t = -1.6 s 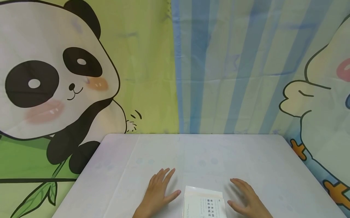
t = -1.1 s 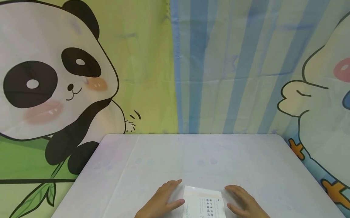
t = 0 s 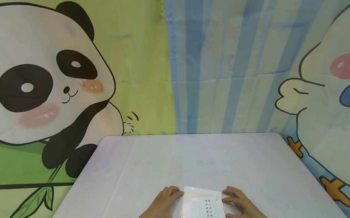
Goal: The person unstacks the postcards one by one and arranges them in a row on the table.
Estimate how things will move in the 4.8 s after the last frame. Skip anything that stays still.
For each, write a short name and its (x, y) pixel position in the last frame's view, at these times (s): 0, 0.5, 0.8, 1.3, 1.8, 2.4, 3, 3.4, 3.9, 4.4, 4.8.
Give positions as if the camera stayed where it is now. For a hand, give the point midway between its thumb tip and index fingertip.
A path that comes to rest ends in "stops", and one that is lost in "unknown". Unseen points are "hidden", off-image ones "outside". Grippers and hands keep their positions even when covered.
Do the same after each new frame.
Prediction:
white postcard with small dark text: (203, 208) (203, 208) (202, 209) (204, 209) (205, 208) (206, 206) (208, 201) (209, 198) (209, 192) (210, 186) (213, 180)
left hand: (182, 209) (184, 211) (185, 211) (185, 210) (184, 208) (186, 202) (187, 200) (189, 199) (190, 194) (191, 189) (195, 185)
right hand: (223, 210) (220, 205) (219, 206) (221, 204) (222, 201) (223, 198) (227, 192) (229, 191) (229, 188) (229, 184) (230, 181)

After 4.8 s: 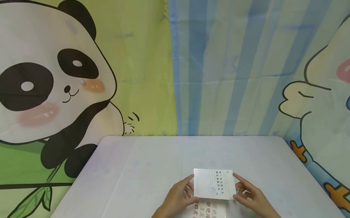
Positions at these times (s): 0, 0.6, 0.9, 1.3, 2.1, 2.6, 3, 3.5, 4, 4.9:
white postcard with small dark text: (214, 184) (222, 179) (225, 178) (229, 176) (238, 173) (243, 173) (249, 175) (254, 176) (259, 179) (257, 182)
left hand: (195, 188) (203, 183) (206, 182) (211, 180) (220, 177) (226, 178) (231, 179) (236, 181) (241, 184) (243, 192)
right hand: (232, 185) (238, 183) (240, 181) (245, 181) (254, 178) (260, 178) (265, 178) (273, 180) (279, 182) (278, 187)

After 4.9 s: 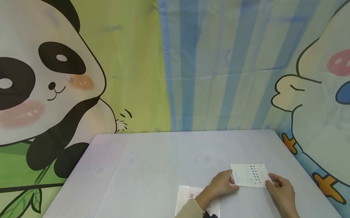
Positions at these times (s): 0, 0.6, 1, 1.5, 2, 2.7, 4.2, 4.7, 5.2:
left hand: (236, 186) (236, 181) (236, 182) (235, 180) (234, 176) (227, 174) (200, 184) (187, 189) (178, 201)
right hand: (270, 180) (270, 180) (270, 179) (271, 178) (269, 175) (256, 173) (226, 190) (223, 193) (220, 198)

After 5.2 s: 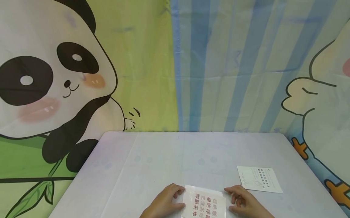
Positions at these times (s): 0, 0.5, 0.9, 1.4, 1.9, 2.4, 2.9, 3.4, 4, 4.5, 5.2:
postcard with red and grey characters: (205, 206) (203, 205) (204, 206) (204, 205) (204, 204) (205, 203) (205, 203) (205, 202) (205, 195) (206, 192) (212, 183)
left hand: (184, 200) (186, 206) (185, 204) (185, 205) (186, 205) (187, 205) (186, 203) (187, 198) (187, 197) (188, 194) (193, 185)
right hand: (227, 200) (224, 202) (224, 203) (225, 203) (225, 203) (225, 203) (225, 202) (225, 200) (224, 196) (227, 193) (230, 185)

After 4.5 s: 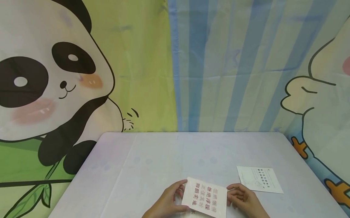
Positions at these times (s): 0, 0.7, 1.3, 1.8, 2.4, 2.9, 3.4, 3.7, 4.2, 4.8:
postcard with red and grey characters: (205, 197) (209, 187) (215, 182) (219, 179) (222, 177) stops
left hand: (187, 195) (192, 186) (198, 183) (202, 179) (205, 177) stops
right hand: (227, 193) (229, 186) (231, 185) (233, 184) (236, 184) (238, 185) stops

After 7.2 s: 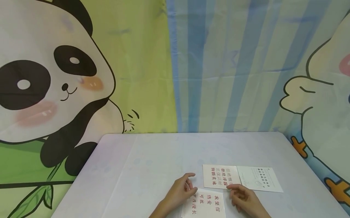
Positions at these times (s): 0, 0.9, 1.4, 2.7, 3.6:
left hand: (196, 183) (187, 202) (185, 205) stops
right hand: (227, 193) (223, 201) (223, 202) (222, 199) (222, 199)

